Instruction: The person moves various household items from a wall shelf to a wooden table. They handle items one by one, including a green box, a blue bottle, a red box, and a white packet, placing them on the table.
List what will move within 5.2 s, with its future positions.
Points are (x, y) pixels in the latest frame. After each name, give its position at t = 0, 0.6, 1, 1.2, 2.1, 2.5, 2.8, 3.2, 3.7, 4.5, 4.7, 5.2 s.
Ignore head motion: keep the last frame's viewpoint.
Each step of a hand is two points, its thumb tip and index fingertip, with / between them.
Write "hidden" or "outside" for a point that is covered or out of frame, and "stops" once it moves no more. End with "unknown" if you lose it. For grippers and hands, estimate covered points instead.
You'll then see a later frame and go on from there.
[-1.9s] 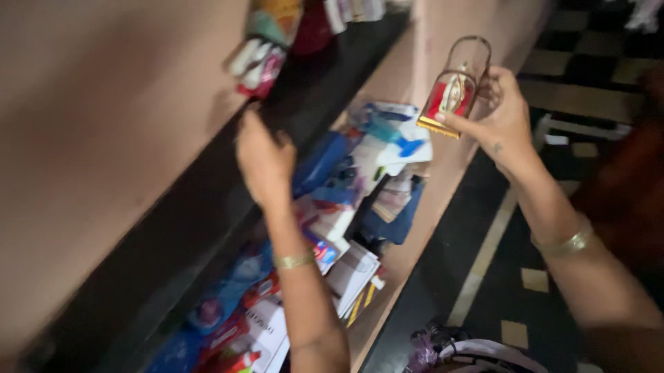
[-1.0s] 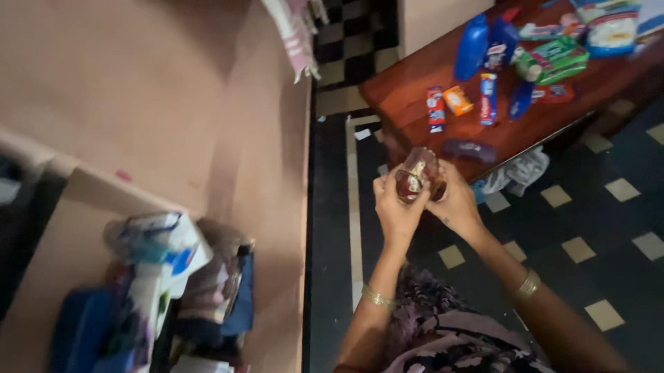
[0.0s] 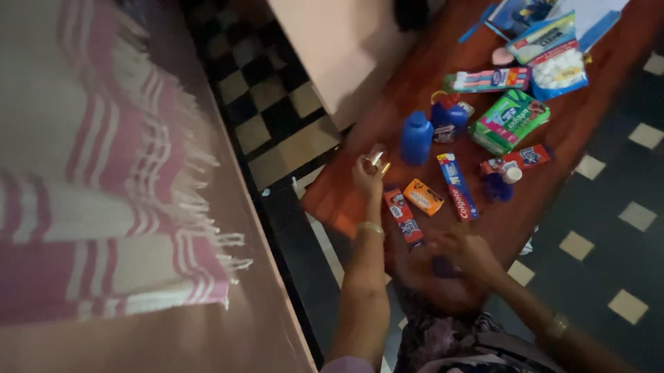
small religious figurine in a clear case with gold base: (376, 161) (383, 87) stops
left hand: (383, 161)/(362, 154) (381, 176)/(360, 171) (375, 261)/(356, 258) (382, 303)/(360, 302) outside outside unknown
right hand: (440, 250)/(438, 238) (446, 240)/(449, 225) (432, 270)/(425, 246) (419, 311)/(407, 290) outside outside outside outside outside outside outside outside

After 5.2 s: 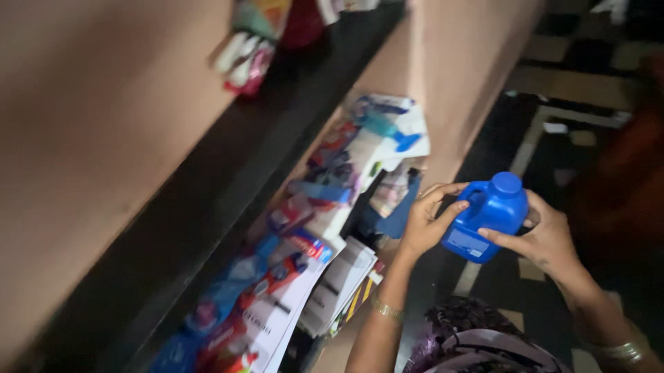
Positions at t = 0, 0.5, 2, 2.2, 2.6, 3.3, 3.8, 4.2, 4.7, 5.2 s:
blue plastic jug with handle: (486, 218) outside outside outside outside outside stops
left hand: (466, 206)/(467, 187) (650, 209)/(653, 200) outside outside outside outside outside outside (631, 222)/(621, 208) (517, 219)/(499, 201)
right hand: (484, 234)/(497, 197) (651, 250)/outside outside outside outside outside outside outside (653, 216)/(654, 204) (526, 219)/(517, 209)

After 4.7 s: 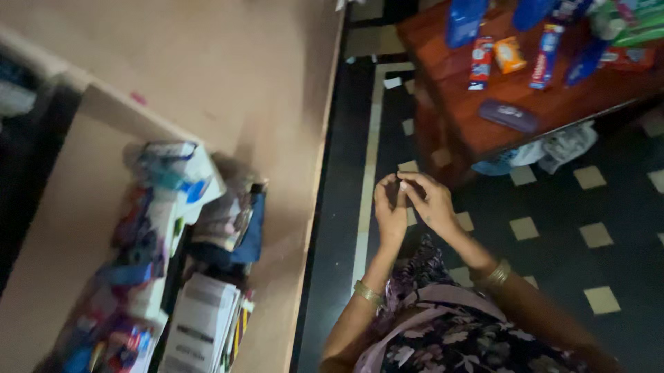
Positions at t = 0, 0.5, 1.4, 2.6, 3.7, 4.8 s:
black cup with colourful label: hidden outside hidden hidden outside (363, 254)
bunch of pink and white cosmetic tubes: hidden outside outside outside outside (388, 218)
left hand: (403, 187)/(394, 176) (281, 242)/(266, 228) outside outside outside (382, 279)/(337, 226)
right hand: (403, 183)/(402, 172) (295, 235)/(289, 226) outside outside outside (383, 211)/(405, 177)

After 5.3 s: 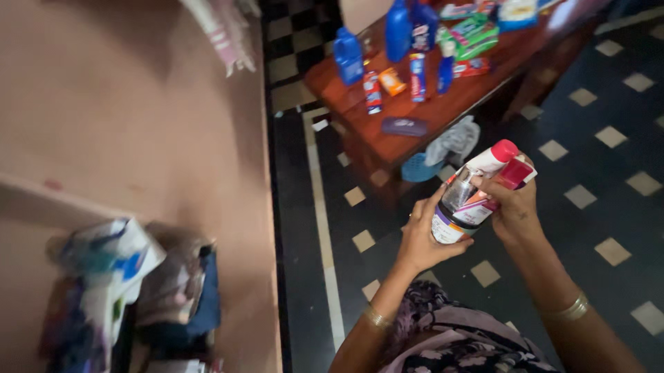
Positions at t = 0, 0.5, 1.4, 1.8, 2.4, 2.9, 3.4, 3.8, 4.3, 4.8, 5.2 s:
black cup with colourful label: (454, 220) (499, 108) outside outside outside outside outside outside (455, 2) stops
bunch of pink and white cosmetic tubes: (490, 176) (527, 110) outside outside (486, 15) (482, 20) outside stops
left hand: (470, 244)/(442, 185) (498, 171)/(485, 114) (537, 59)/(503, 29) (509, 42)/(476, 27) (501, 36)/(468, 28) (504, 33)/(469, 21) (506, 36)/(475, 17) (495, 31)/(459, 27) (493, 27)/(463, 22) (472, 62)/(444, 55) (442, 102)/(418, 92)
right hand: (476, 182)/(496, 157) (515, 115)/(528, 98) outside outside (484, 5)/outside (487, 7)/outside (502, 31)/(483, 15) (443, 44)/(437, 17) (451, 54)/(440, 29) (495, 39)/(495, 32) (463, 122)/(456, 109)

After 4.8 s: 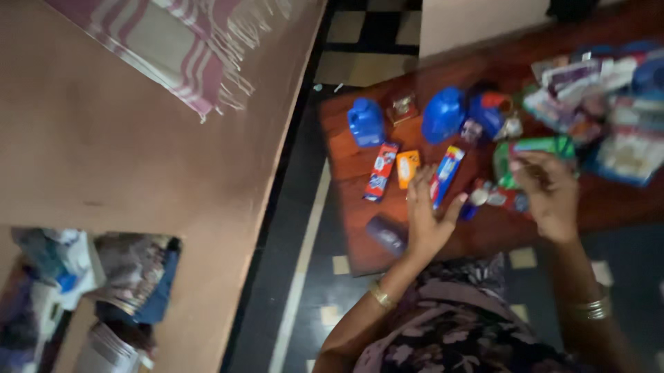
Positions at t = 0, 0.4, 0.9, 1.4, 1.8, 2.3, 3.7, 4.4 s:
left hand: (461, 196)/(433, 167) (396, 229)/(376, 200) (325, 265)/(312, 240) (134, 351)/(99, 332) outside outside outside outside
right hand: (517, 168)/(522, 159) (400, 276)/(405, 250) (318, 338)/(325, 313) (229, 371)/(229, 345) outside outside outside outside

